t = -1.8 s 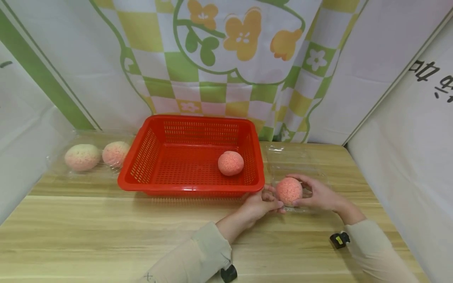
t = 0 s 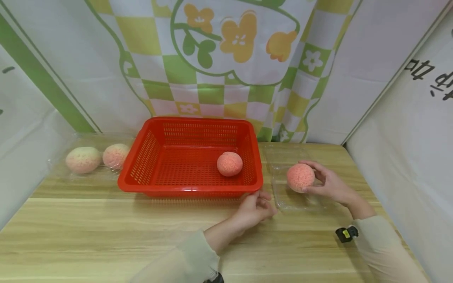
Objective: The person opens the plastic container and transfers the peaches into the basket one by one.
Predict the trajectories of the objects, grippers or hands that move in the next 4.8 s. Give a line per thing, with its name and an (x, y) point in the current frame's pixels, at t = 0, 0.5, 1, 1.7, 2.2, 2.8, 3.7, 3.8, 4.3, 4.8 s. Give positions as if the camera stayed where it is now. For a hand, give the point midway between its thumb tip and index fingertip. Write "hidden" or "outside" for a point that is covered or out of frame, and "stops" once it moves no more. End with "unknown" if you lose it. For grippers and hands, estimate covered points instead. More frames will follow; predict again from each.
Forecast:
pink peach: (300, 178) (302, 174) (298, 166) (277, 149) (266, 142) (250, 130) (202, 121) (195, 123) (182, 137) (182, 154)
left hand: (267, 204) (269, 210) (204, 180) (158, 181) (152, 185) (151, 188) stops
right hand: (292, 175) (294, 172) (290, 164) (269, 148) (259, 141) (243, 130) (195, 120) (189, 122) (175, 135) (175, 151)

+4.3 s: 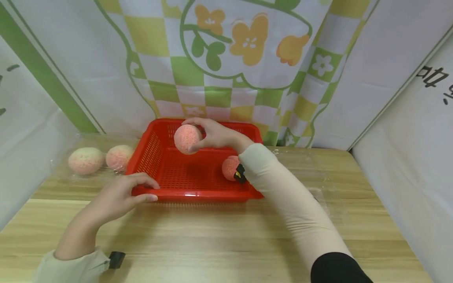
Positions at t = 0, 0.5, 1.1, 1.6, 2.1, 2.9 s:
pink peach: (188, 139) (187, 156) (191, 164) (193, 167) (195, 167) (198, 168)
right hand: (181, 137) (180, 154) (183, 163) (184, 166) (186, 165) (186, 158)

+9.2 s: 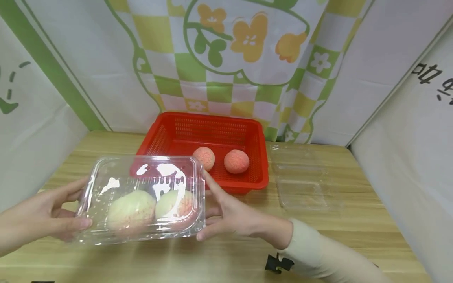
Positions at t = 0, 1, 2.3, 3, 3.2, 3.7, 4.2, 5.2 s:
clear plastic clamshell container: (143, 199) (270, 192) (317, 221) (311, 206) (312, 208) stops
yellow-pink peach: (132, 212) (254, 204) (298, 218) (291, 197) (293, 200) (293, 195) stops
pale yellow peach with pink blush: (176, 209) (293, 206) (332, 229) (321, 202) (323, 203) (324, 199) stops
left hand: (87, 193) (229, 183) (281, 223) (278, 206) (278, 209) (269, 210) (267, 223) (269, 223)
right hand: (194, 197) (312, 196) (346, 218) (340, 204) (341, 204) (310, 191) (281, 212) (283, 213)

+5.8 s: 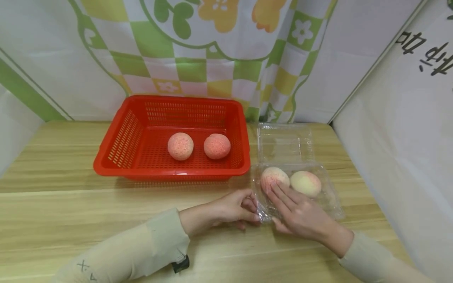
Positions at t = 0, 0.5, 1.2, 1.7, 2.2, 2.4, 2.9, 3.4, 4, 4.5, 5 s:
clear plastic clamshell container: (297, 193) (297, 193) (297, 192) (299, 192) (299, 192) (298, 192) (297, 191) (299, 190) (298, 189) (296, 185) (296, 183)
right hand: (263, 202) (263, 202) (272, 200) (314, 194) (316, 192) (319, 191) (324, 188) (324, 187) (326, 174) (324, 154) (322, 139)

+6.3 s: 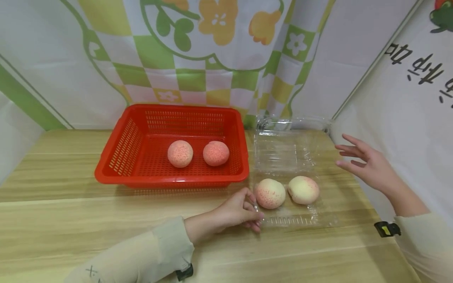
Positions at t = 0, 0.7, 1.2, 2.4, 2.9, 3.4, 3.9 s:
pale yellow peach with pink blush: (304, 190) (304, 190) (303, 193) (304, 197) (307, 181) (291, 159) (249, 153)
right hand: (329, 148) (300, 178) (290, 191) (288, 196) (291, 181) (275, 161) (235, 156)

